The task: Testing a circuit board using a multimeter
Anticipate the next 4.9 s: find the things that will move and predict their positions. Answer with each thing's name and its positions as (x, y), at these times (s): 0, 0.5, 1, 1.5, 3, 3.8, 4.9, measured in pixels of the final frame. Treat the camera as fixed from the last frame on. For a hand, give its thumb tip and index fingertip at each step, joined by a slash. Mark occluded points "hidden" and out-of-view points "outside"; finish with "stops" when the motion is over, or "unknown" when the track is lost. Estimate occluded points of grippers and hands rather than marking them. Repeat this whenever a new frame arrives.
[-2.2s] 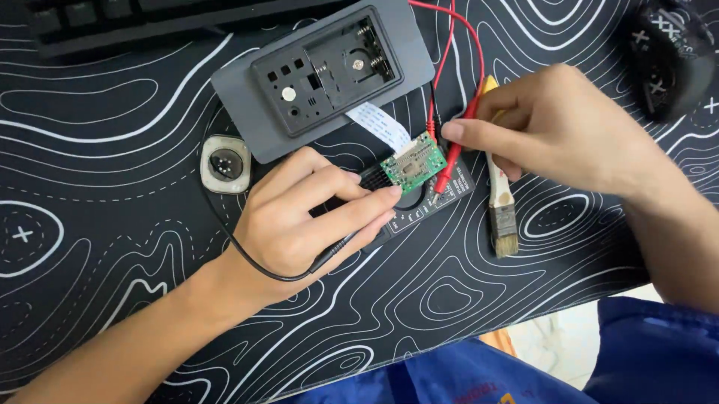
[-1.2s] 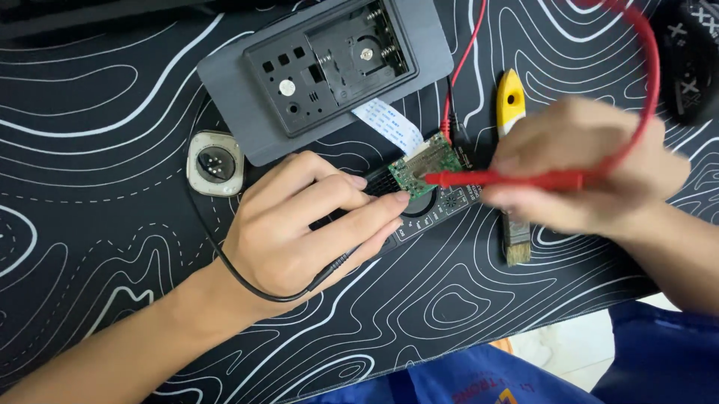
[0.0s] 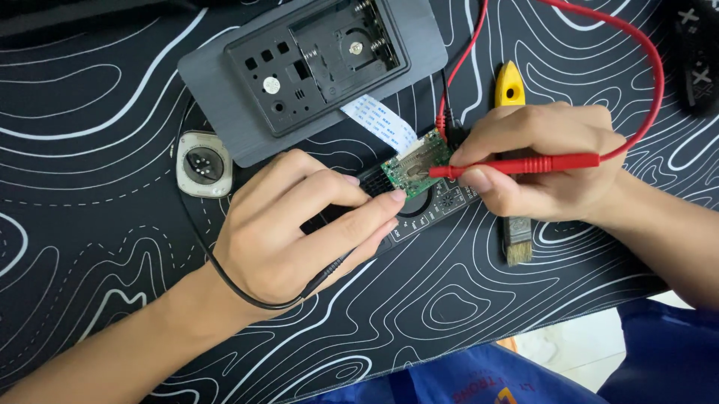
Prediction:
red multimeter probe: (513, 166) (513, 167) (516, 166) (482, 138) (507, 161) (510, 171) (508, 143)
right hand: (466, 177)/(461, 160) (466, 177)/(461, 158) (477, 172)/(463, 145) (432, 179)/(433, 149) (461, 181)/(446, 167) (465, 180)/(453, 163) (468, 164)/(457, 133)

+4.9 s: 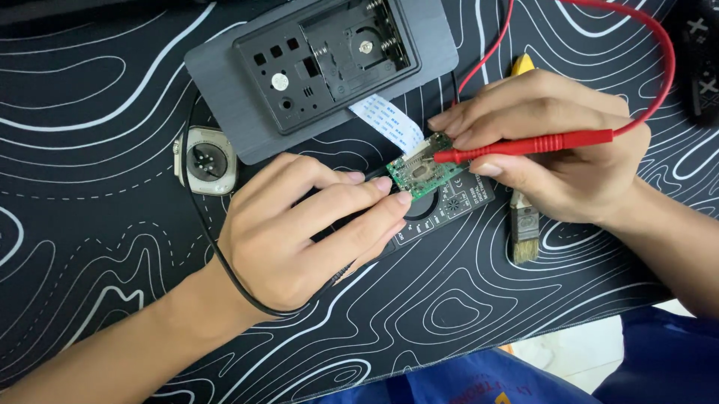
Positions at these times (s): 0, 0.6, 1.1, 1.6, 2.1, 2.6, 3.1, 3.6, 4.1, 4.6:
red multimeter probe: (522, 146) (516, 144) (507, 155) (523, 134) (507, 148) (525, 131) (525, 128) (523, 121) (518, 130) (523, 126)
right hand: (475, 167)/(465, 135) (472, 164)/(462, 138) (463, 174)/(452, 141) (469, 157)/(460, 131) (463, 171)/(450, 140) (474, 149)/(461, 131) stops

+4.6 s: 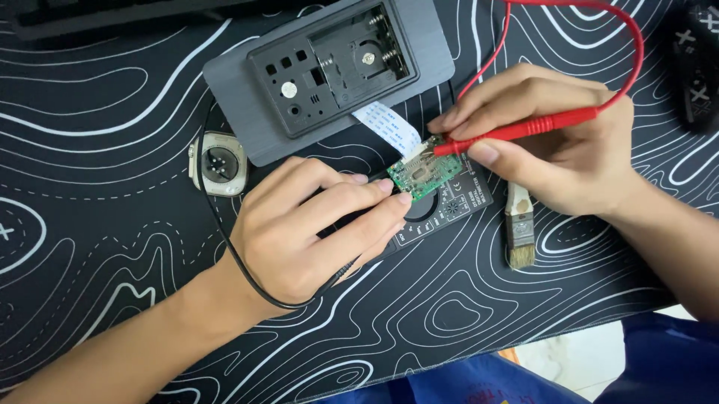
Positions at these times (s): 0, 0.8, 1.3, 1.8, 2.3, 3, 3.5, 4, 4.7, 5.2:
red multimeter probe: (515, 130) (513, 136) (516, 139) (514, 140) (506, 129) (505, 129) (506, 134) (500, 142) (511, 139) (511, 139)
right hand: (467, 152)/(456, 135) (465, 154)/(456, 137) (466, 154)/(458, 138) (463, 156)/(455, 140) (456, 147)/(446, 137) (458, 147)/(447, 138) (456, 151)/(446, 138) (451, 160)/(443, 143) (459, 151)/(454, 136) (457, 153)/(454, 135)

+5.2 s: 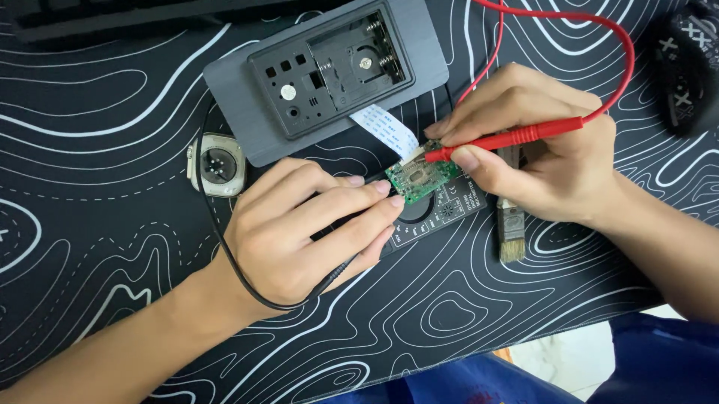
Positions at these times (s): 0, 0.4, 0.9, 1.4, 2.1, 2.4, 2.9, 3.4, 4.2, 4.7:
red multimeter probe: (503, 139) (504, 141) (498, 144) (495, 146) (503, 137) (500, 141) (506, 139) (499, 153) (505, 147) (498, 147)
right hand: (451, 153)/(448, 136) (451, 154)/(448, 137) (444, 161)/(443, 138) (441, 163)/(439, 138) (450, 155)/(446, 137) (447, 159)/(444, 134) (456, 155)/(449, 133) (452, 171)/(444, 146) (458, 167)/(449, 152) (453, 163)/(446, 146)

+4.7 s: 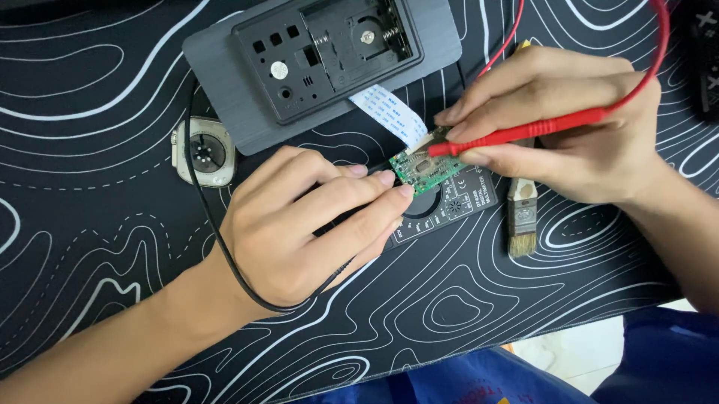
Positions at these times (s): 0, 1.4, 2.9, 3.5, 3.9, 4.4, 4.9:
red multimeter probe: (516, 134) (521, 120) (530, 112) (519, 127) (525, 126) (533, 152) (534, 151)
right hand: (465, 150)/(457, 132) (462, 145)/(458, 122) (466, 147)/(460, 121) (461, 151)/(460, 125) (463, 148)/(462, 125) (481, 177)/(467, 151) (477, 173)/(467, 147)

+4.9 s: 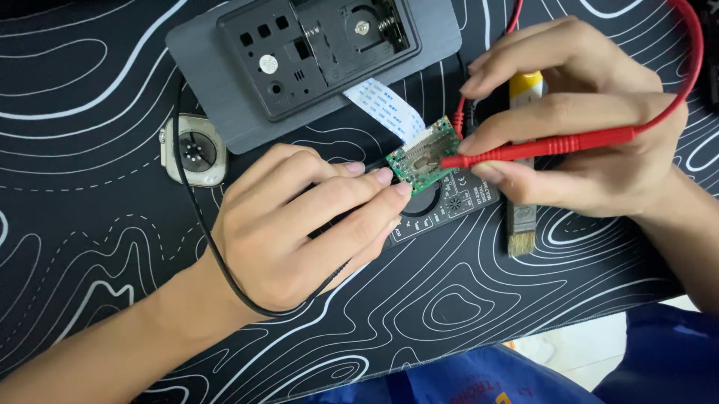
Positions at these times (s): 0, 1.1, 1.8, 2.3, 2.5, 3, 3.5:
red multimeter probe: (536, 148) (494, 240) (494, 231) (498, 217) (497, 222) (487, 223) (490, 232)
right hand: (476, 171)/(465, 144) (457, 199)/(463, 222) (451, 205)/(468, 211) (458, 212)/(458, 204) (456, 202)/(455, 198) (451, 207)/(462, 191) (452, 215)/(444, 197)

